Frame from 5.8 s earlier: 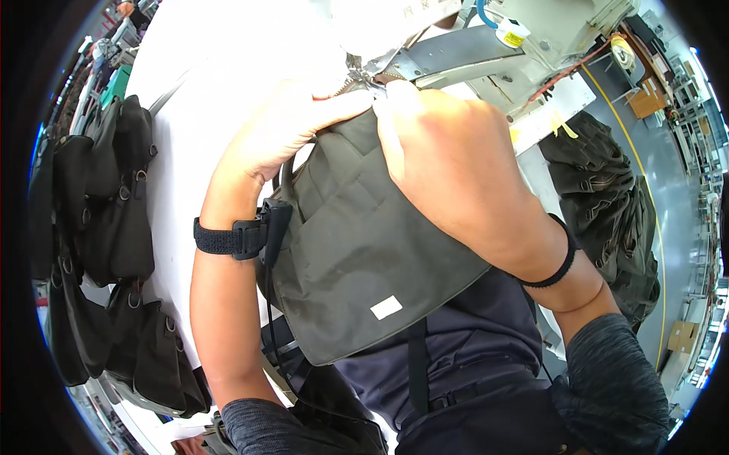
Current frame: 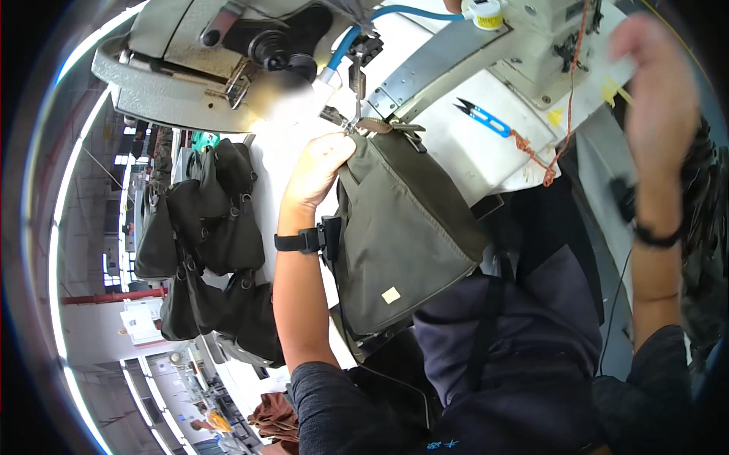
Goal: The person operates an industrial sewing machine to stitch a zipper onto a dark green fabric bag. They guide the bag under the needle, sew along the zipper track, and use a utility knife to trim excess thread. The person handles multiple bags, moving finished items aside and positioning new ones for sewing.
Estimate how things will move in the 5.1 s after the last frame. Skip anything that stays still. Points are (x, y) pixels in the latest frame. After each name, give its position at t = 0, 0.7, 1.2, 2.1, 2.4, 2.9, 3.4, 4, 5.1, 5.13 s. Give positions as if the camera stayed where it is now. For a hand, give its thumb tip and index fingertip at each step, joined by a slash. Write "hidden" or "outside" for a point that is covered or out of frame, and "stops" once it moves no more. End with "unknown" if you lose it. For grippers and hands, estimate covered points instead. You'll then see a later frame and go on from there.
dark green fabric bag: (399, 222) (411, 228) (408, 216) (403, 220) (403, 212) (397, 214) (402, 218) (395, 216) (368, 209) (363, 210)
left hand: (350, 144)/(346, 157) (357, 157)/(334, 170) (365, 149)/(367, 151) (364, 155)/(353, 145) (374, 151)/(368, 121) (372, 152)/(365, 92) (366, 151)/(364, 108) (363, 148)/(366, 118) (348, 143)/(341, 122) (345, 142)/(337, 121)
right hand: (574, 79)/(553, 66) (392, 156)/(392, 165) (397, 148)/(387, 148) (400, 136)/(407, 106) (400, 124)/(386, 100) (396, 130)/(376, 107) (390, 119)/(394, 116) (386, 109)/(396, 113) (393, 136)/(405, 131) (395, 141)/(408, 136)

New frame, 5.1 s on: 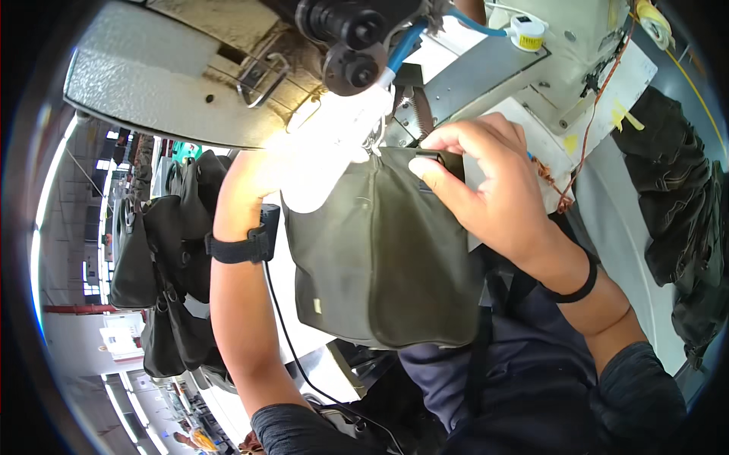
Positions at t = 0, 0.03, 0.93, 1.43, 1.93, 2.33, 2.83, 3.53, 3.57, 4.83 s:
dark green fabric bag: (385, 245) (379, 246) (318, 224) (312, 218) (328, 227) (328, 225) (324, 218) (328, 184) (326, 184) (330, 197)
left hand: (360, 165)/(350, 139) (358, 163)/(347, 138) (386, 229)/(373, 172) (381, 227)/(374, 170) (397, 230)/(377, 169) (420, 222)/(383, 173) (414, 201)/(370, 168) (384, 186)/(361, 165) (384, 186)/(361, 165) (390, 187)/(367, 163)
right hand: (421, 161)/(434, 157) (424, 168)/(438, 163) (409, 186)/(426, 215) (392, 150)/(416, 191) (405, 172)/(419, 197) (420, 176)/(419, 200) (412, 171)/(400, 186) (416, 176)/(395, 152) (418, 176)/(396, 153) (427, 140)/(400, 182)

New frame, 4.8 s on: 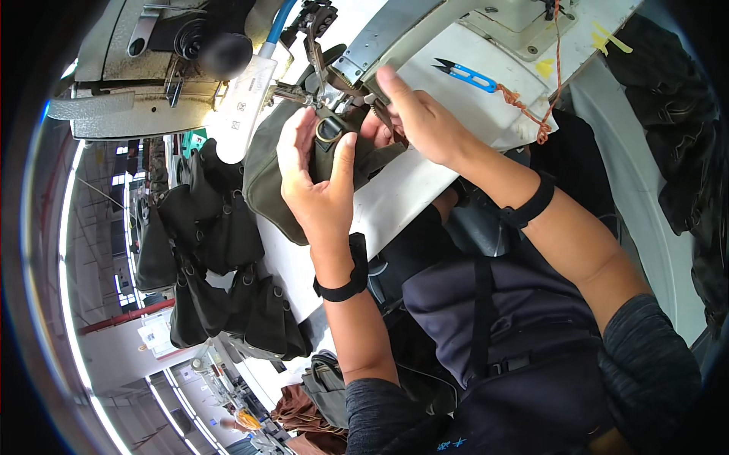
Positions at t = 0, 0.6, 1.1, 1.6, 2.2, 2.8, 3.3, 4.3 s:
left hand: (346, 134)/(320, 117) (338, 140)/(332, 140) (334, 132)/(330, 132) (318, 117)/(316, 116) (362, 162)/(339, 132) (373, 167)/(344, 128) (360, 158)/(327, 116) (348, 162)/(337, 121)
right hand: (373, 84)/(363, 129) (359, 144)/(354, 144) (358, 132)/(355, 137) (343, 115)/(354, 126) (365, 135)/(359, 135) (361, 124)/(355, 131) (350, 103)/(354, 122) (448, 39)/(440, 23)

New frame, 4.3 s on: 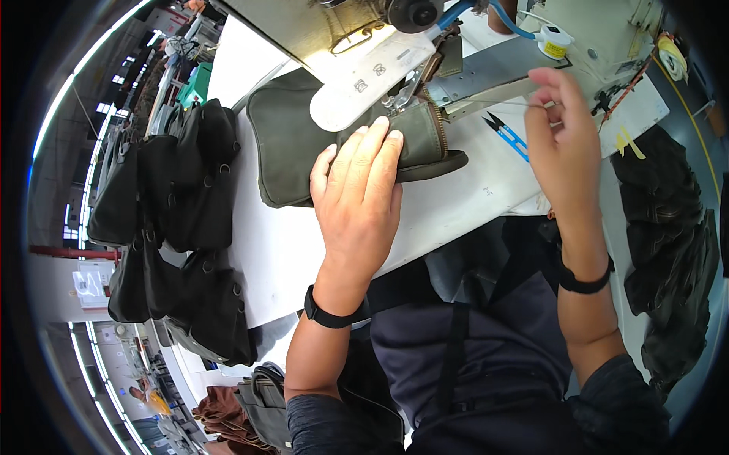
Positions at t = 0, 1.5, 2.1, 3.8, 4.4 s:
dark green fabric bag: (330, 139) (327, 137) (334, 131) (343, 131) (344, 128)
right hand: (529, 105)/(526, 88) (404, 86)/(415, 91) (430, 138)/(418, 113) stops

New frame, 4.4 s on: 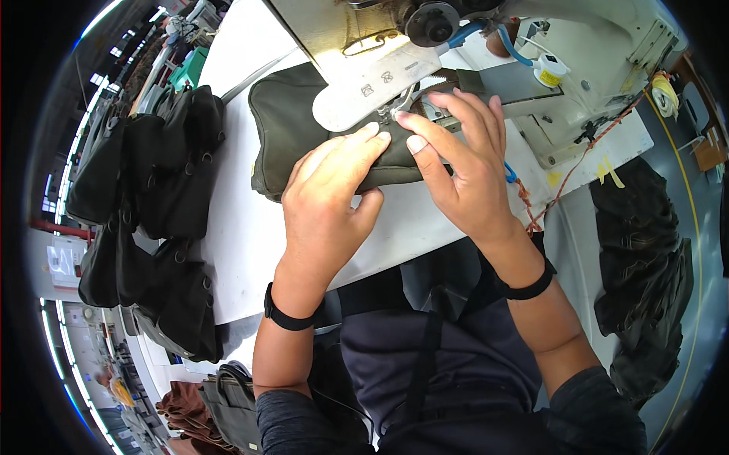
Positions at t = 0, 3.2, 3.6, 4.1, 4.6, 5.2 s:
left hand: (361, 186)/(383, 140) (364, 185)/(393, 136) (361, 184)/(392, 133) (366, 185)/(392, 134) (372, 191)/(394, 135) (459, 226)/(404, 162)

